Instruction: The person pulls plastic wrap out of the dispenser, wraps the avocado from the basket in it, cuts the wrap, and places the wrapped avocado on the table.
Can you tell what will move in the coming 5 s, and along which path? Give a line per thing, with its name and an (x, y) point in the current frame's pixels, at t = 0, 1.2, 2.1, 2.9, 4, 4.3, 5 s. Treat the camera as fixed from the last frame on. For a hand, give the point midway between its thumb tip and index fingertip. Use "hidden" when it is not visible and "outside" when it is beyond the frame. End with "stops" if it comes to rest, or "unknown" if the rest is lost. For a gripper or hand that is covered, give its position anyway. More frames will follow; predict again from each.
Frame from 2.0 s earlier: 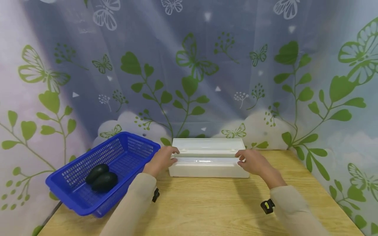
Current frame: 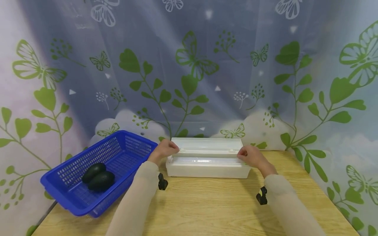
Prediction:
clear plastic wrap sheet: (208, 157) (208, 151) (208, 149) stops
left hand: (179, 149) (177, 141) (177, 135) stops
right hand: (236, 155) (236, 143) (238, 137) (239, 133) stops

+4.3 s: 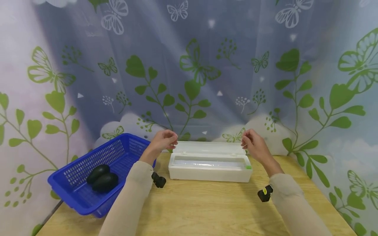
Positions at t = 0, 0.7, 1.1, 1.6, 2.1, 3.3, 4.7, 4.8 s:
clear plastic wrap sheet: (210, 151) (210, 151) (210, 149) (210, 148) (210, 145) (211, 139) (212, 132) (212, 132)
left hand: (178, 136) (178, 136) (178, 134) (177, 131) (176, 128) (176, 116) (172, 104) (171, 103)
right hand: (240, 136) (240, 136) (241, 134) (241, 131) (242, 128) (247, 116) (255, 106) (256, 105)

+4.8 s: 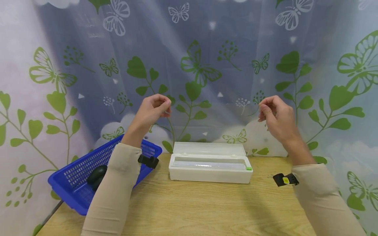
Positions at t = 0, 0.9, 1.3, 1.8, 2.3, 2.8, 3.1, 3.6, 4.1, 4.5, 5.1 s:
clear plastic wrap sheet: (213, 132) (213, 135) (213, 139) (213, 146) (213, 158) (212, 170) (212, 182) (212, 194) (211, 200) (210, 204) (210, 206)
left hand: (172, 104) (171, 110) (172, 117) (173, 125) (175, 134) (178, 151) (179, 169) (178, 197) (176, 213) (176, 220) (175, 228)
right hand: (256, 106) (258, 115) (260, 123) (259, 132) (253, 143) (248, 159) (246, 173) (246, 197) (244, 209) (242, 218) (246, 234)

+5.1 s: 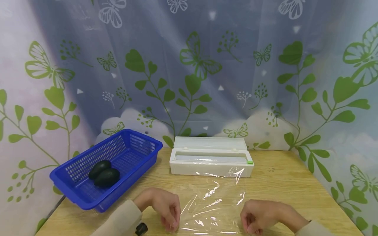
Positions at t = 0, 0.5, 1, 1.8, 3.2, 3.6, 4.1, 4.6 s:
left hand: (176, 222) (175, 224) (174, 227) (179, 210) (157, 171) (138, 160) (123, 162) (113, 166)
right hand: (246, 227) (248, 231) (250, 234) outside (248, 159) (247, 155) stops

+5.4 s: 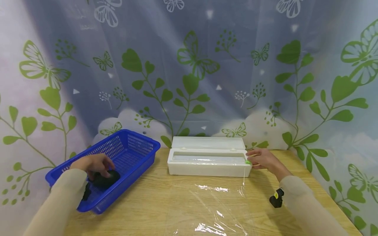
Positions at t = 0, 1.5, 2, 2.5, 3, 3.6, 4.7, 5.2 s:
dark green avocado: (106, 178) (115, 163) (118, 158) (132, 160) (153, 171) (171, 182) (195, 194) (202, 199)
left hand: (116, 170) (124, 157) (127, 151) (140, 154) (159, 165) (177, 176) (199, 187) (205, 192)

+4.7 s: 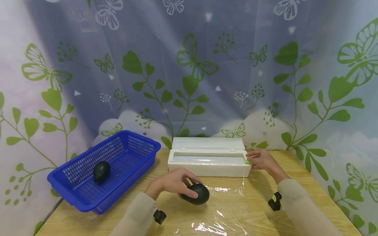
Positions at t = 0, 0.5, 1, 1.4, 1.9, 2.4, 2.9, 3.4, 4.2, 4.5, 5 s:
dark green avocado: (196, 193) (202, 198) (206, 202) (210, 204) (211, 205) (210, 204) (210, 203) (209, 200) stops
left hand: (199, 187) (205, 191) (209, 195) (213, 196) (214, 198) (212, 195) (211, 194) (200, 189) (182, 206) (177, 217) (176, 223)
right hand: (244, 156) (244, 156) (244, 156) (244, 156) (244, 156) (244, 155) (244, 154) (243, 153) (240, 185) (242, 206) (242, 232)

